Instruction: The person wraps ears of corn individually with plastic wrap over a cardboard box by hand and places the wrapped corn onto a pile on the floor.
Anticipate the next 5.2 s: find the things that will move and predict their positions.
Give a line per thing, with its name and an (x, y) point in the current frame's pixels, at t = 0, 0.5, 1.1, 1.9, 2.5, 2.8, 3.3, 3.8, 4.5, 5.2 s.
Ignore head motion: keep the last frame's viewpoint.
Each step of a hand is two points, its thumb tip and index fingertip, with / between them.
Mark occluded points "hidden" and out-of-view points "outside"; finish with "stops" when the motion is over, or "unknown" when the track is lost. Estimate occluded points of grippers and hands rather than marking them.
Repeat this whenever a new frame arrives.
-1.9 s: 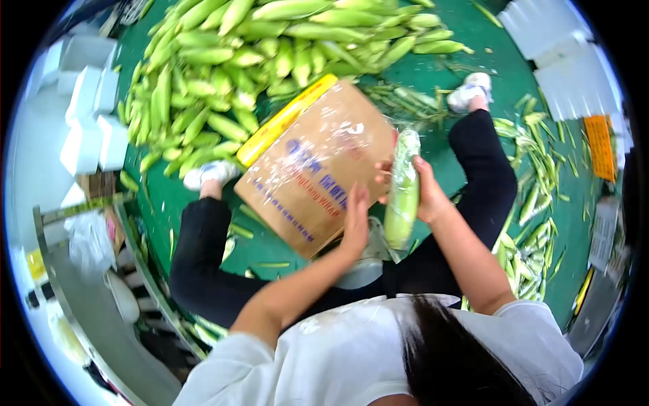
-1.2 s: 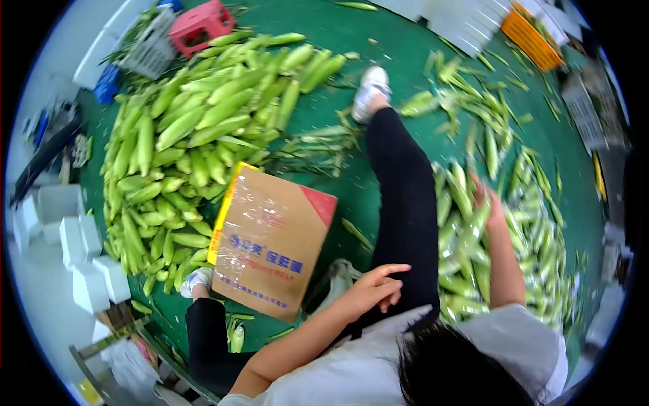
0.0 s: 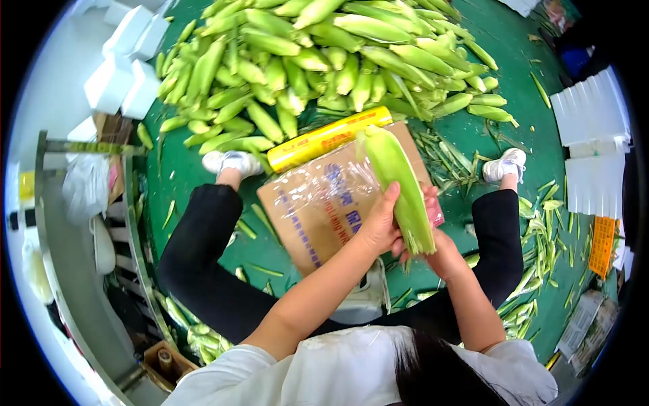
ear of corn: (399, 188) (396, 258) (386, 231) (346, 165) (323, 181) (344, 228) (332, 196) (345, 209) (453, 269) hidden
left hand: (395, 180)/(413, 168) (398, 261)/(395, 245) (378, 259)/(371, 223) (329, 184)/(337, 158) (299, 217)/(297, 209) (314, 243)/(314, 238) (306, 148)/(300, 140) (369, 170)/(378, 160) (435, 315)/(431, 289) (419, 268)/(423, 264)
right hand: (435, 214)/(407, 215) (570, 205)/(562, 213) (414, 201)/(413, 197) (410, 186)/(411, 193) (332, 187)/(328, 165) (353, 227)/(349, 209) (326, 181)/(333, 169) (345, 232)/(335, 210) (469, 271)/(466, 239) (507, 253)/(512, 245)

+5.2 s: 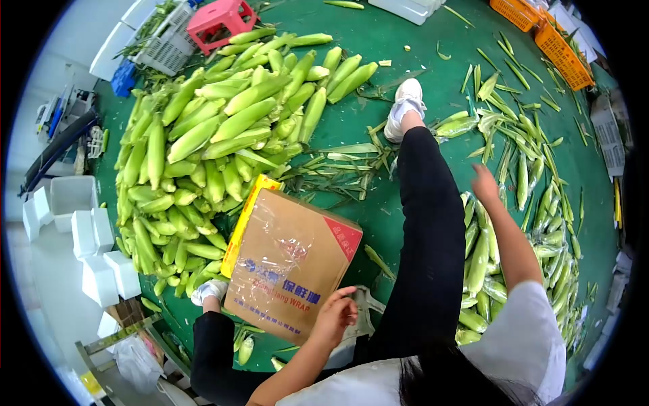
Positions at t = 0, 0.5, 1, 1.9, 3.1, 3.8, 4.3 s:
plastic-wrapped ear of corn: (456, 126) (439, 120) (459, 141) stops
left hand: (349, 299)/(355, 290) (327, 190)/(319, 169) (324, 230)/(323, 210) (311, 297)/(292, 281) stops
right hand: (472, 184)/(472, 171) (439, 132)/(442, 126) (469, 198)/(476, 196) (337, 189)/(311, 171) (492, 177)/(501, 177) (511, 86)/(501, 88) (440, 189)/(445, 168)

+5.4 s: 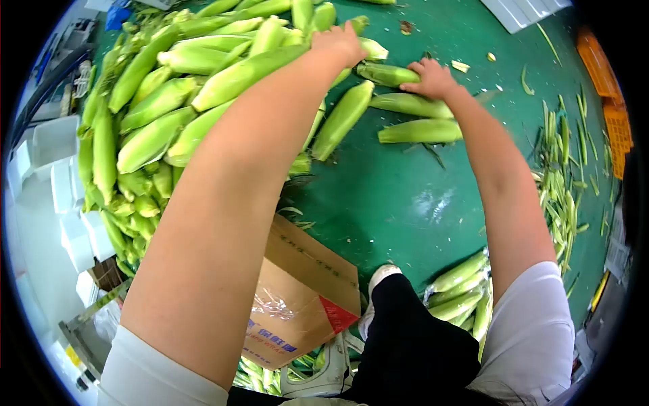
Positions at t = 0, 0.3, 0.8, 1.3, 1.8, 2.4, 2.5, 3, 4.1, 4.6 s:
ear of corn: (387, 74) (390, 146) (451, 227) hidden (216, 360) (211, 358) (220, 363) (195, 330) (236, 328) (233, 331)
ear of corn: (411, 105) (379, 176) (374, 202) stops
ear of corn: (421, 131) (390, 211) (362, 275) stops
ear of corn: (350, 28) (355, 36) (352, 165) (308, 195) stops
left hand: (353, 48)/(345, 19) (343, 56)/(347, 32) (335, 191)/(348, 155) (274, 345)/(247, 329) (245, 351)/(233, 347) (218, 371)/(212, 350) (225, 376)/(219, 355) (185, 341)/(190, 325) (229, 362)/(228, 360) (206, 299)/(197, 290)
right hand: (403, 87)/(411, 69) (395, 168)/(414, 151) (465, 229)/(448, 222) outside (223, 377)/(229, 356) (231, 371)/(219, 356) (239, 373)/(232, 361) (348, 321)/(371, 295) (252, 331)/(234, 321) (213, 309)/(215, 299)

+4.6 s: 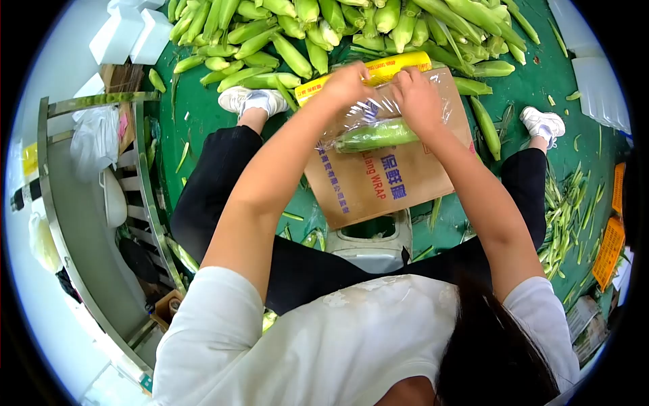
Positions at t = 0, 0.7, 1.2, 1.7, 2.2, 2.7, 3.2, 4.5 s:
ear of corn: (377, 136) (414, 251) (499, 245) hidden hidden hidden hidden hidden
ear of corn: (486, 127) (486, 127) (486, 127) (486, 127) (488, 122) (409, 102) (388, 122) (381, 114)
left hand: (369, 91)/(362, 78) (407, 141)/(430, 135) (469, 283)/(466, 260) (466, 243)/(467, 247) (425, 169)/(428, 165) (393, 129)/(395, 88) (378, 139)/(381, 110) (353, 68)/(354, 56)
right hand: (389, 97)/(395, 91) (410, 273)/(393, 257) (519, 235)/(518, 200) (535, 260)/(546, 256) (489, 143)/(499, 138) (454, 142)/(476, 138) (448, 134)/(447, 140) (366, 133)/(361, 110)

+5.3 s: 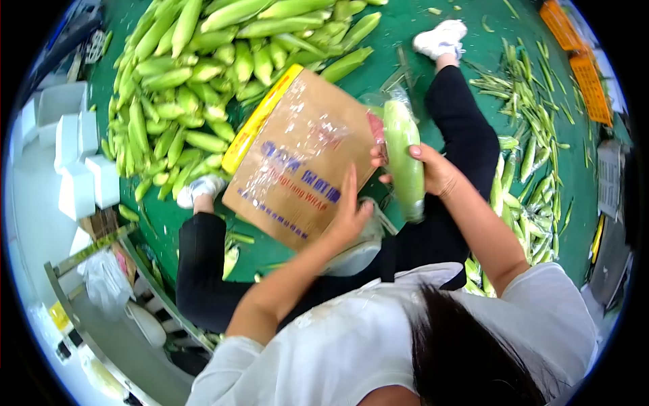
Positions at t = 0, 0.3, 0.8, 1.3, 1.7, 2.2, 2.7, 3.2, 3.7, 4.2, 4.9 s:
ear of corn: (404, 157) (476, 190) hidden hidden hidden hidden hidden hidden hidden hidden hidden
ear of corn: (391, 115) (391, 115) (391, 115) (397, 78) (330, 141) (311, 197) (272, 182) (238, 145) (268, 151) (265, 157) (273, 151)
left hand: (375, 202)/(356, 166) (459, 249)/(458, 236) (396, 191)/(400, 190) (352, 141)/(354, 137) (321, 140)/(332, 129) (260, 189)/(293, 156) (253, 190)/(256, 166) (244, 145)/(235, 136) (289, 146)/(277, 134) (271, 195)/(268, 191) (224, 156)/(218, 151)
right hand: (410, 155)/(379, 150) (490, 139)/(477, 114) (483, 86)/(487, 68) (393, 80)/(399, 88) (388, 181)/(372, 171) (400, 186)/(379, 178) (347, 160)/(337, 151) (417, 84)/(407, 89) (293, 130)/(298, 127) (279, 157)/(258, 147) (262, 162)/(254, 147)

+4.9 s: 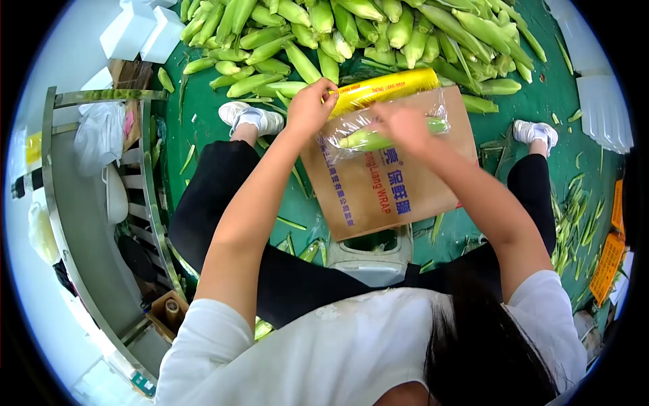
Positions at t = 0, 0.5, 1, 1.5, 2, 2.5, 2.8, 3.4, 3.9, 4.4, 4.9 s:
ear of corn: (390, 134) (408, 253) (496, 263) (475, 318) hidden hidden hidden hidden hidden hidden hidden
ear of corn: (479, 104) (479, 104) (479, 104) (479, 104) (469, 101) (494, 153) (453, 191) (433, 208) (400, 133) (376, 144) (375, 187)
left hand: (340, 100)/(336, 91) (419, 148)/(435, 135) (468, 307)/(467, 296) (478, 323)/(479, 320) (431, 199)/(432, 196) (497, 185)/(489, 170) (446, 214)/(441, 196) (425, 216)/(431, 215) (371, 154)/(381, 122) (361, 187)/(357, 166) (346, 190)/(347, 185)
right hand: (372, 136)/(374, 116) (408, 272)/(382, 252) (523, 263)/(516, 222) (514, 290)/(511, 288) (467, 107)/(469, 90) (504, 174)/(494, 164) (451, 221)/(449, 210) (556, 222)/(552, 217) (448, 148)/(454, 145) (389, 157)/(372, 127) (399, 196)/(390, 171)

